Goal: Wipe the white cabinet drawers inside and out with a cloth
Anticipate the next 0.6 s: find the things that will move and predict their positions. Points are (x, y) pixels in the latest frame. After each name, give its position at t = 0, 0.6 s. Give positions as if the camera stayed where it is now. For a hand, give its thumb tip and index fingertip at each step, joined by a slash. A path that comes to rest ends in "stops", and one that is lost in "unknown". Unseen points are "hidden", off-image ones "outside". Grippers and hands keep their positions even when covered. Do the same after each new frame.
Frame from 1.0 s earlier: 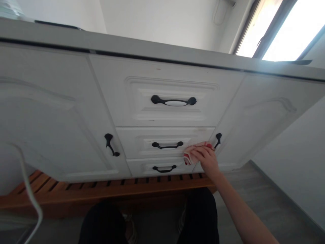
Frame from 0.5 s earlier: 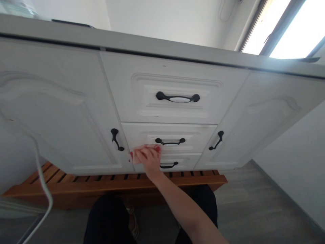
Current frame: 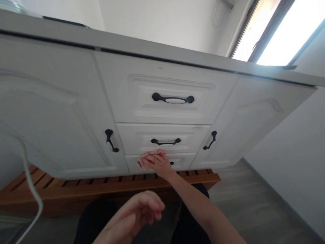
red and white cloth: (149, 160) (190, 162)
right hand: (150, 164)/(143, 160) (195, 167)/(191, 158)

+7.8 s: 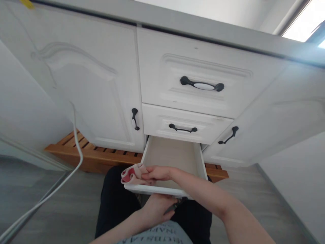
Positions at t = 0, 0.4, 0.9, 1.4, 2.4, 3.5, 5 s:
red and white cloth: hidden (143, 176) (198, 190) (197, 176) (182, 147) (200, 158) (158, 158)
white drawer with black handle: (167, 190) (166, 190) (164, 191) (170, 170) (173, 148) stops
left hand: (172, 213)/(177, 205) (171, 210)/(177, 206) (171, 207)/(179, 201) (173, 182)/(177, 183) (125, 177)/(127, 169) (122, 172)/(119, 166) (122, 172)/(118, 167)

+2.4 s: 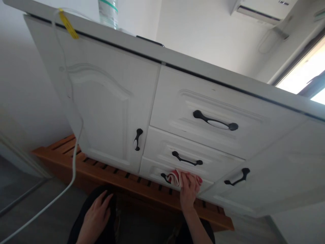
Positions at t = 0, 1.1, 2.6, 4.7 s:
red and white cloth: (182, 179) (201, 197) (152, 186) (166, 214)
left hand: (108, 206)/(112, 195) (107, 199)/(104, 190) (107, 199)/(103, 190) (163, 227)/(163, 214)
right hand: (184, 182)/(181, 174) (210, 201)/(202, 189) (153, 187)/(151, 187) (159, 237)/(166, 214)

